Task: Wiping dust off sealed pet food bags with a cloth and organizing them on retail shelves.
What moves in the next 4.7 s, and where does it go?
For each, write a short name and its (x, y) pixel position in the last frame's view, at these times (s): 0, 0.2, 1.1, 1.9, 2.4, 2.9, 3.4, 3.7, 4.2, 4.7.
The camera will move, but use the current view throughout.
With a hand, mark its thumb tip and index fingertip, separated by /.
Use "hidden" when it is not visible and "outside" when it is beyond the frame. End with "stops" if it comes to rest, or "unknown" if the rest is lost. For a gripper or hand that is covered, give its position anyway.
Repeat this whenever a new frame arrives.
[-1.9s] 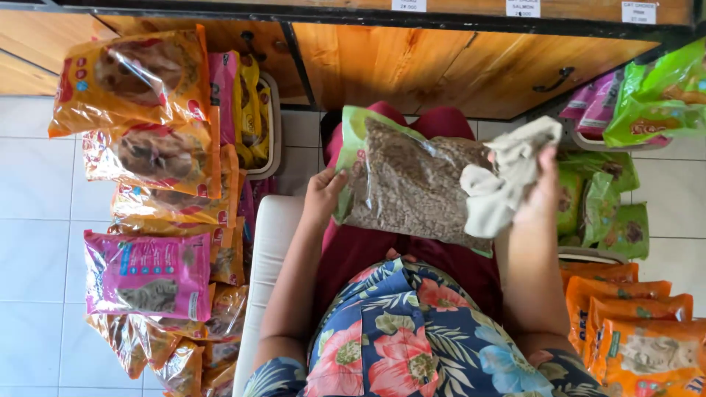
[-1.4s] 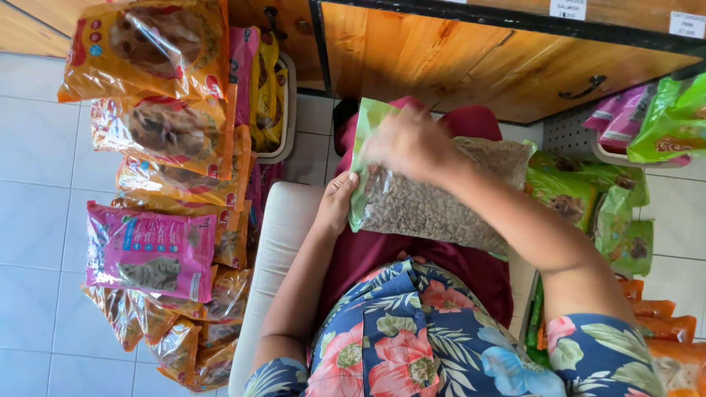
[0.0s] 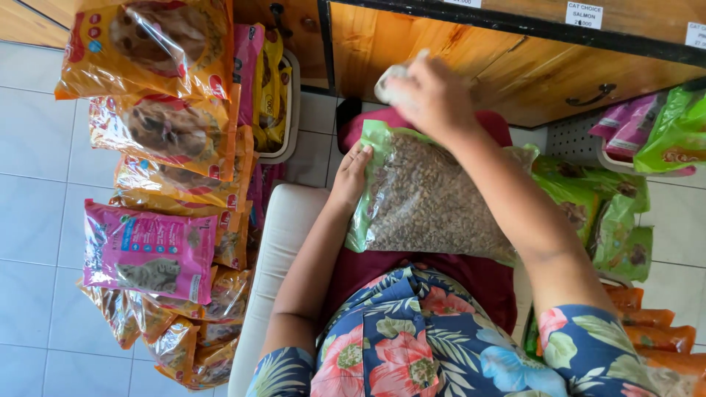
gray-white wiping cloth: (392, 84) (369, 174) (463, 163) (459, 150) (454, 154) (447, 148) (448, 149) (444, 186) (489, 144) (502, 156)
green dog food bag with clear back: (436, 196) (445, 194) (425, 179) (444, 172) (444, 172) (444, 172) (444, 172) (444, 172) (428, 188) (430, 185)
right hand: (386, 116)/(385, 98) (371, 169)/(367, 158) (455, 182)/(466, 161) (449, 163)/(462, 142) (448, 171)/(461, 148) (441, 158)/(453, 140) (445, 163)/(452, 144) (444, 192)/(454, 171) (508, 156)/(515, 142) (494, 185)/(506, 173)

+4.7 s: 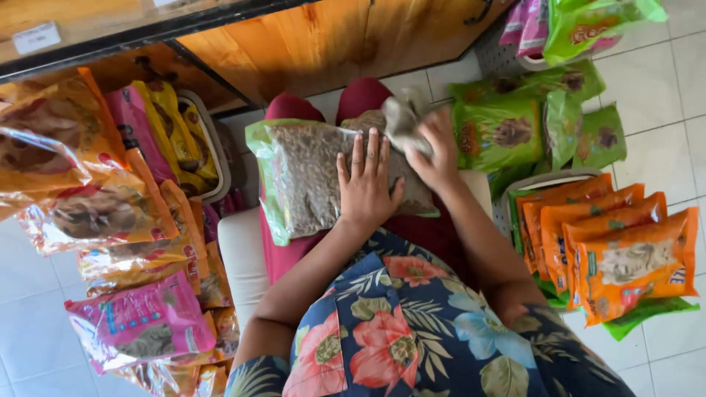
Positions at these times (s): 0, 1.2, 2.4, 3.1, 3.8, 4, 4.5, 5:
gray-white wiping cloth: (406, 119) (423, 225) (323, 140) (231, 125) (264, 209) (263, 138) (252, 156) (262, 228)
green dog food bag with clear back: (340, 176) (336, 170) (360, 160) (358, 163) (357, 153) (356, 154) (358, 156) (346, 162)
left hand: (402, 181)/(383, 137) (392, 175)/(381, 137) (325, 171)/(313, 155) (235, 117)/(232, 120) (238, 212)/(245, 196) (281, 163)/(263, 144) (271, 173)/(251, 159) (283, 243)/(290, 225)
right hand: (410, 149)/(417, 133) (429, 232)/(432, 222) (390, 126)/(373, 101) (382, 121)/(375, 98) (287, 132)/(282, 106) (297, 134)/(280, 108) (293, 129)/(285, 107) (299, 232)/(276, 188)

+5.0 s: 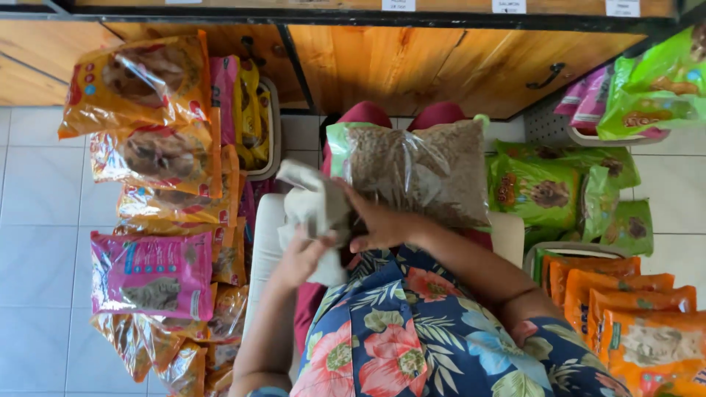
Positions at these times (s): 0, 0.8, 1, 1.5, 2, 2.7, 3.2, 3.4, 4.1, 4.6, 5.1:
gray-white wiping cloth: (314, 215) (477, 167) (460, 178) (497, 139) (581, 176) (449, 189) (493, 138) (474, 124) (477, 179) (415, 252) (468, 110)
green dog food bag with clear back: (410, 174) (415, 180) (409, 174) (407, 186) (420, 160) (411, 202) (414, 198) (409, 185) (405, 175) (406, 168) (408, 179)
left hand: (331, 234)/(338, 219) (370, 175)/(356, 147) (357, 159)/(323, 138) (331, 142)/(333, 150) (314, 157)/(313, 163) (416, 209)/(415, 176) (424, 217)/(413, 180) (422, 271)/(424, 251) (392, 199)/(389, 183) (380, 167)/(382, 147) (405, 199)/(393, 159)
right hand: (348, 227)/(339, 181) (517, 152)/(527, 146) (499, 179)/(514, 158) (493, 116)/(486, 120) (487, 131)/(488, 113) (468, 186)/(467, 173) (488, 161)/(487, 150) (480, 148)/(483, 131) (474, 178)/(483, 158) (416, 254)/(407, 225) (457, 116)/(463, 100)

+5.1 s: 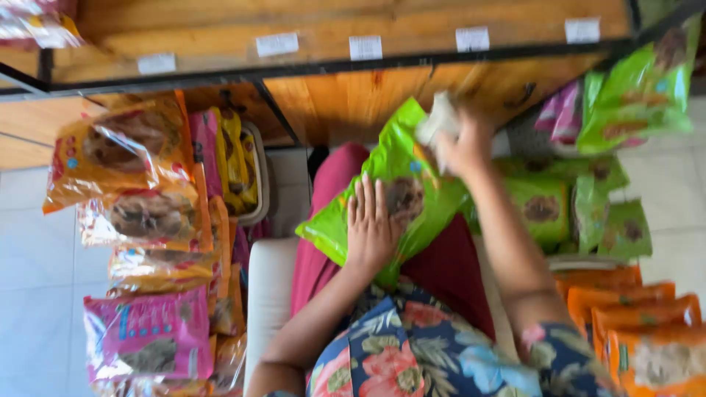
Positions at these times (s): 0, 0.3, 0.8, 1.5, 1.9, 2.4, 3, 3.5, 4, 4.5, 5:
gray-white wiping cloth: (440, 127) (390, 123) (397, 135) (485, 207) (505, 233) (487, 220) (485, 211) (543, 213) (544, 207) (607, 217) (581, 204)
green dog food bag with clear back: (392, 198) (391, 202) (386, 213) (401, 196) (427, 201) (446, 41) outside outside stops
green dog food bag with clear back: (589, 212) (589, 212) (589, 212) (589, 212) (589, 212) (589, 212) (589, 212) (589, 212) (583, 191) (664, 202) (537, 223)
left hand: (392, 216)/(376, 180) (389, 219)/(358, 183) (384, 217)/(349, 182) (384, 198)/(388, 157) (396, 207)/(405, 187) (406, 68)/(411, 43) outside (379, 143)/(366, 117) (376, 153)/(372, 130) (387, 163)/(391, 147) (428, 180)/(450, 179)
right hand: (431, 133)/(434, 118) (395, 140)/(397, 126) (397, 151)/(405, 140) (486, 211)/(497, 196) (509, 230)/(520, 218) (484, 227)/(498, 216) (491, 216)/(491, 201) (582, 212)/(559, 198) (585, 215)/(575, 209) (663, 217)/(664, 216) (578, 210)/(572, 204)

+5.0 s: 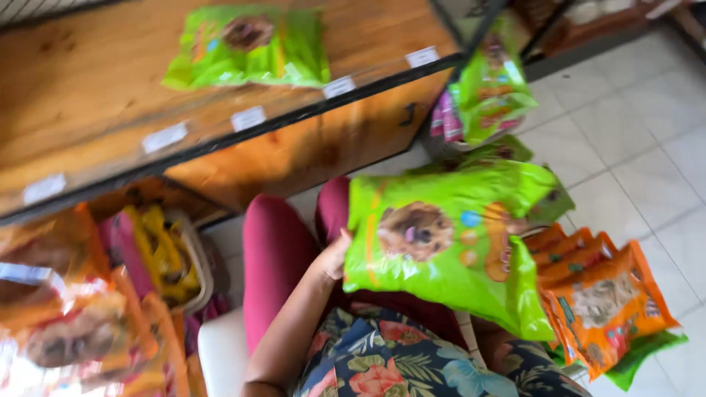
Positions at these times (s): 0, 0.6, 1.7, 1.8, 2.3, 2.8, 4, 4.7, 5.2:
gray-white wiping cloth: (498, 195) (454, 194) (411, 210) (413, 216) (392, 159) (442, 211) (403, 217) (372, 196) (347, 180)
green dog food bag with clear back: (447, 240) (316, 250) (337, 252) (339, 253) (326, 222) (324, 251) (315, 255) stops
left hand: (346, 231)/(372, 218) (277, 269)/(235, 250) (263, 270)/(247, 261) (272, 265)/(267, 255) (261, 273)/(249, 262) (277, 294)/(282, 276) (322, 253)/(313, 223) (358, 234)/(348, 204) (361, 230)/(352, 201)
right hand: (490, 206)/(485, 202) (400, 209)/(400, 207) (394, 189)/(400, 197) (384, 185)/(393, 192) (413, 196)/(406, 190) (438, 210)/(443, 185) (379, 194)/(379, 189) (366, 225)/(376, 220) (356, 193)/(361, 189)

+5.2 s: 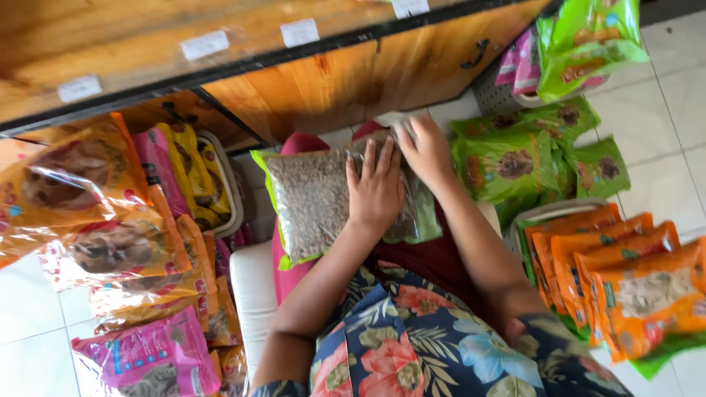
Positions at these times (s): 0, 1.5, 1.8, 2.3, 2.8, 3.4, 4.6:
gray-white wiping cloth: (395, 124) (478, 211) (418, 172) (401, 184) (278, 165) (266, 141) (282, 186)
green dog food bag with clear back: (347, 198) (341, 191) (341, 197) (357, 189) (362, 189) (375, 185) (372, 181)
left hand: (398, 180)/(395, 147) (390, 179)/(388, 145) (392, 179)/(388, 145) (411, 206)/(390, 174) (270, 158)/(262, 157) (270, 144)/(256, 142) (292, 201)/(283, 180)
right hand: (402, 140)/(407, 136) (480, 203)/(473, 197) (411, 180)/(421, 173) (461, 158)/(419, 152) (363, 149)/(355, 131) (342, 151)/(337, 132) (333, 156)/(326, 135)

